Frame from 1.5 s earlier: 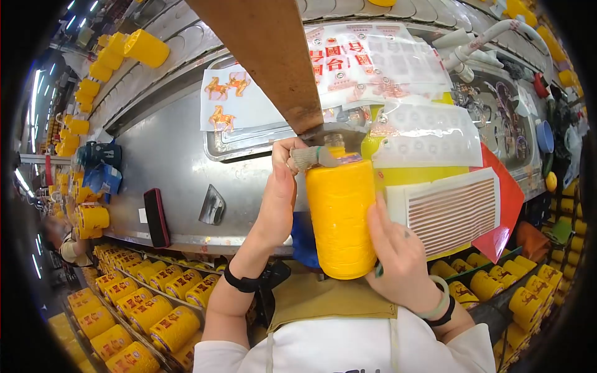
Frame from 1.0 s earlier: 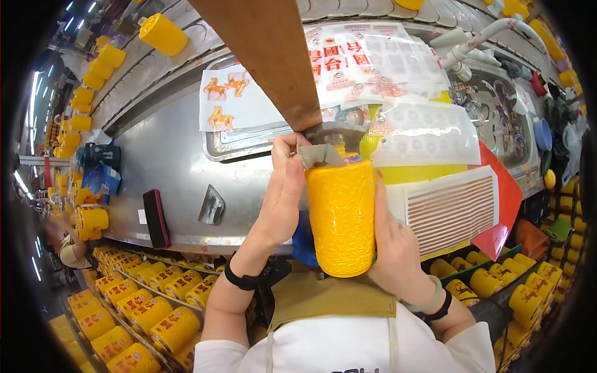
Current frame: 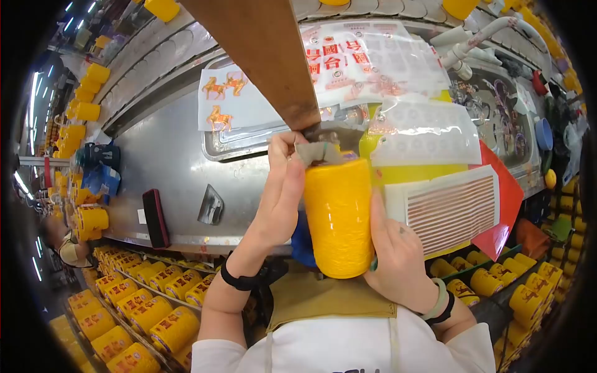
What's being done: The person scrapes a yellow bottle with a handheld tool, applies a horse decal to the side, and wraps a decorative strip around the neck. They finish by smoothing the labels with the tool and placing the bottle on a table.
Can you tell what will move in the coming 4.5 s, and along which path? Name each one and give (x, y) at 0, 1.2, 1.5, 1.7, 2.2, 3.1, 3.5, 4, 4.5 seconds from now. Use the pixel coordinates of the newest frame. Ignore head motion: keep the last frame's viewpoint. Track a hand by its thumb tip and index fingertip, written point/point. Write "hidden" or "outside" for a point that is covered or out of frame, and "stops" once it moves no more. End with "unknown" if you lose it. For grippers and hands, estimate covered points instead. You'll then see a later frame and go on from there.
thin copper decal strip: hidden hidden hidden hidden hidden (421, 215) (392, 259) (345, 270) (349, 271)
small green scraper: (374, 264) (366, 285) hidden hidden hidden (457, 232) (429, 270) (393, 287) (398, 276)
left hand: (292, 157)/(313, 146) (360, 194)/(332, 170) (295, 237)/(283, 165) (348, 295)/(305, 204) (350, 258)/(310, 216) (341, 253)/(309, 217) (348, 259)/(312, 228) (345, 266)/(306, 222) (334, 274)/(305, 226)
right hand: (369, 255)/(368, 204) (365, 265)/(342, 231) (413, 234)/(419, 207) (447, 196)/(450, 182) (435, 190)/(438, 179) (433, 227)/(436, 221) (399, 263)/(402, 261) (356, 282)/(361, 279) (364, 270)/(372, 270)

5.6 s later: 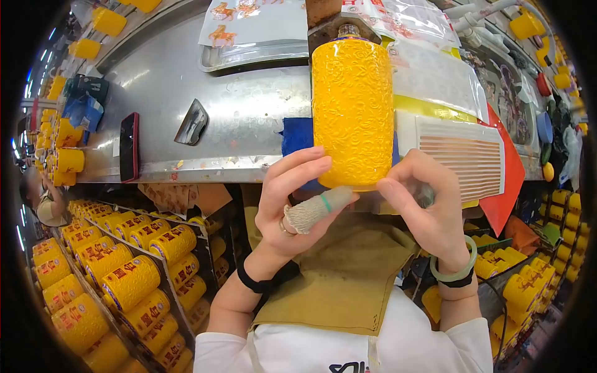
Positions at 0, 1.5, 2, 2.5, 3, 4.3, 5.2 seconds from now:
small green scraper: (424, 196) (439, 193) (438, 194) stops
left hand: (349, 194)/(332, 165) (329, 184)/(342, 177) (332, 183)/(344, 177) (340, 182)/(342, 177) (341, 181)/(342, 167) (339, 181)/(334, 167) (328, 185)/(328, 169)
right hand: (383, 186)/(391, 189) (401, 184)/(405, 187) (399, 185)/(403, 185) (398, 187)/(402, 186) (397, 188)/(400, 185) (395, 186)/(396, 184) (391, 189)/(397, 186)

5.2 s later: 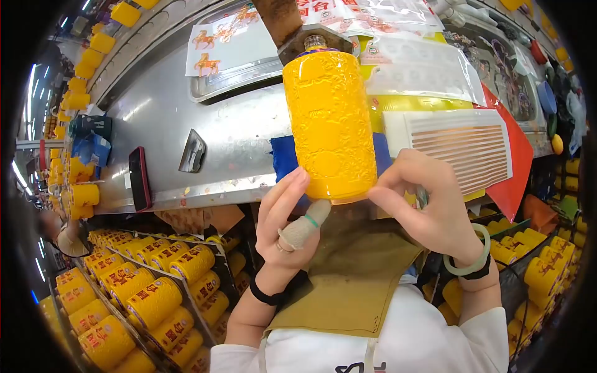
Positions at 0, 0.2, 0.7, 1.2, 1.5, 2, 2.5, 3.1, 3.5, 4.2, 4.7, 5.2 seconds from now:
small green scraper: (422, 198) (420, 196) (416, 190) (404, 194) (404, 192) (411, 191) (416, 211) (446, 216) (424, 209) (415, 204) (421, 226) (434, 207)
left hand: (317, 198)/(310, 185) (322, 200)/(333, 193) (327, 192)/(321, 192) (328, 194)/(322, 191) (324, 196)/(318, 188) (325, 199)/(345, 199) (333, 204)/(353, 195) (324, 203)/(325, 193) (327, 199)/(317, 184) (338, 198)/(354, 194) (341, 197)/(359, 196) (322, 194)/(332, 192)
right hand: (376, 197)/(382, 193) (376, 195)/(383, 191) (370, 196)/(381, 182) (362, 195)/(374, 183) (361, 197)/(371, 185) (371, 187)/(373, 184) (389, 173)/(380, 179) (448, 165)/(435, 165) (389, 190)/(390, 184) (388, 180)/(379, 178) (432, 169)/(407, 165) (420, 167)/(412, 161)

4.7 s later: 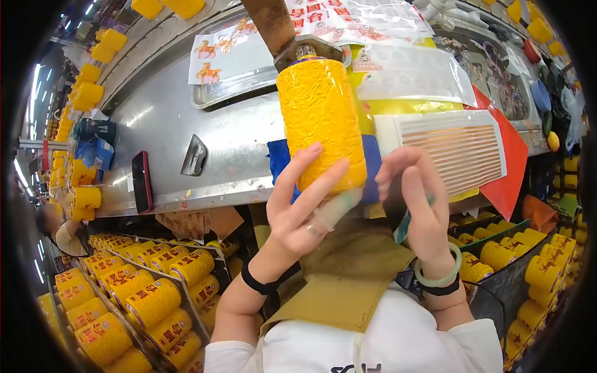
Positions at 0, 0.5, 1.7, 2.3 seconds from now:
yellow embossed bottle: (321, 125) (319, 126) (322, 123) (359, 46)
small green scraper: (409, 218) (422, 202) (410, 165) hidden
left hand: (332, 194)/(348, 192) (314, 191)/(323, 189) (326, 199)/(310, 168) unknown
right hand: (415, 163)/(393, 161) (407, 164)/(399, 158) (377, 152)/(376, 154) (459, 35)/(461, 36)

